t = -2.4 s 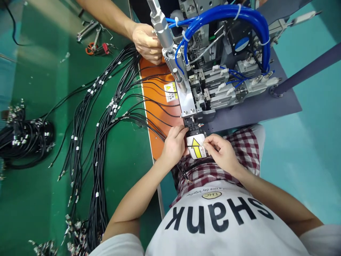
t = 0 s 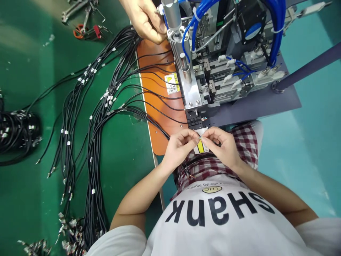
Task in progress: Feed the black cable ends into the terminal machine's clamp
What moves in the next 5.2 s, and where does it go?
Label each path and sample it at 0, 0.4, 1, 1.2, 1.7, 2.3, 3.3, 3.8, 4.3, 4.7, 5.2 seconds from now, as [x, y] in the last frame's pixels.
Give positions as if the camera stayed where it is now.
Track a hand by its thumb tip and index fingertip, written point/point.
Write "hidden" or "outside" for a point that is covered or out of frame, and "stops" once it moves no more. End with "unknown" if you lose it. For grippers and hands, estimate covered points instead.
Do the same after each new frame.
black cable with stripped end: [155, 123] [155, 123] [154, 123] [155, 122] [147, 116] [149, 116] [154, 121] stops
left hand: [202, 140]/[198, 141] [202, 140]/[198, 140] [202, 141]/[198, 140] [202, 139]/[199, 140] [183, 132]/[187, 120] [180, 127]/[184, 115] [201, 139]/[199, 140] stops
right hand: [202, 139]/[203, 140] [202, 139]/[203, 140] [204, 137]/[203, 137] [202, 138]/[202, 138] [207, 140]/[206, 145] [204, 150]/[205, 154] [206, 136]/[205, 137] [201, 138]/[203, 139] [202, 138]/[203, 140] [202, 138]/[203, 139] [202, 136]/[202, 136]

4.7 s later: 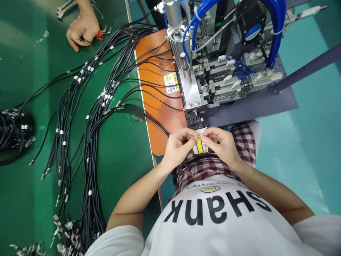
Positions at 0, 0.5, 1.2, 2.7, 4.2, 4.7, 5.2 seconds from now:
black cable with stripped end: [156, 120] [155, 121] [157, 106] [162, 105] stops
left hand: [201, 138]/[198, 139] [201, 138]/[199, 139] [193, 125]/[197, 123] [190, 121]/[199, 118] stops
right hand: [202, 138]/[203, 140] [202, 136]/[202, 136] [205, 120]/[207, 124] [203, 115]/[204, 118] [204, 117]/[206, 119] [205, 114]/[206, 115] [203, 114]/[205, 118]

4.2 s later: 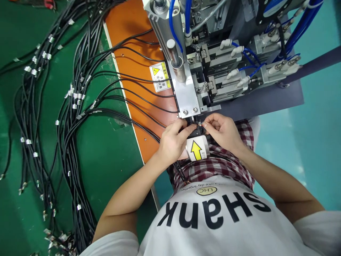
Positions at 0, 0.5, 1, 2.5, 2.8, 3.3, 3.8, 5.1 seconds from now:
left hand: [186, 131]/[196, 126] [186, 131]/[195, 126] [186, 131]/[195, 126] [187, 133]/[195, 128] [188, 131]/[191, 130] [176, 141]/[185, 133] [170, 142]/[177, 129] [194, 160]/[195, 151]
right hand: [203, 124]/[205, 126] [204, 122]/[205, 122] [202, 121]/[205, 125] [205, 122]/[205, 125] [204, 118]/[204, 126] [201, 124]/[202, 128] [221, 133]/[218, 134] [196, 156]/[195, 157]

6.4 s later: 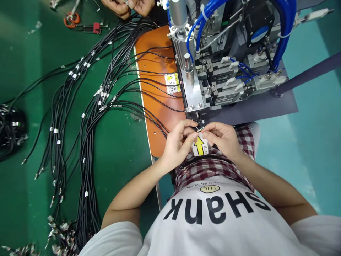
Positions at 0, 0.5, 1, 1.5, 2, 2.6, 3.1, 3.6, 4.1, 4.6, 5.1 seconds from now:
black cable with stripped end: [156, 119] [155, 120] [155, 120] [154, 120] [154, 120] [159, 114] [161, 111] stops
left hand: [198, 135]/[197, 126] [201, 136]/[199, 134] [202, 134]/[199, 134] [202, 134]/[199, 136] [203, 135]/[200, 137] [194, 127]/[200, 125] [191, 124]/[198, 121] [192, 124]/[199, 121] [193, 125]/[200, 121] [194, 124]/[200, 121] [197, 126]/[200, 121]
right hand: [202, 134]/[202, 134] [199, 137]/[201, 139] [201, 136]/[200, 135] [205, 136]/[202, 133] [205, 133]/[205, 136] [207, 121]/[209, 124] [205, 116]/[206, 120] stops

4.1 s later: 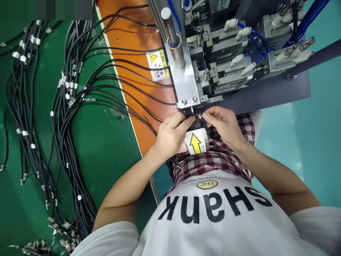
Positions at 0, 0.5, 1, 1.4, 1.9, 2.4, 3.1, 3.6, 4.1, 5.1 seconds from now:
right hand: [202, 114]/[204, 119] [202, 114]/[204, 118] [202, 115]/[204, 118] [205, 114]/[204, 115] [206, 116]/[204, 117] [204, 115]/[203, 118] [204, 114]/[205, 117] [203, 115]/[203, 117] [202, 122]/[202, 124] [202, 113]/[203, 119]

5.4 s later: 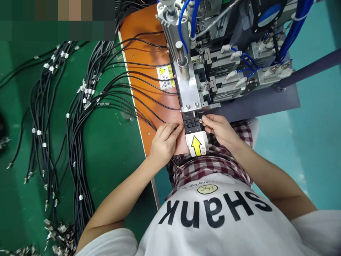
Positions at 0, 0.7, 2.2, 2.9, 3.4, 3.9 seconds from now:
black cable with stripped end: hidden [147, 122] [143, 132] [142, 137] [143, 139] [142, 140]
left hand: [177, 135]/[185, 126] [174, 150]/[182, 144] [194, 145]/[199, 145] [196, 148]/[195, 147] [197, 145]/[197, 142] [194, 140]/[196, 138]
right hand: [201, 117]/[203, 124] [227, 124]/[226, 127] [212, 137]/[211, 130] [197, 148]/[201, 145] [198, 144]/[199, 146] [199, 140]/[199, 143]

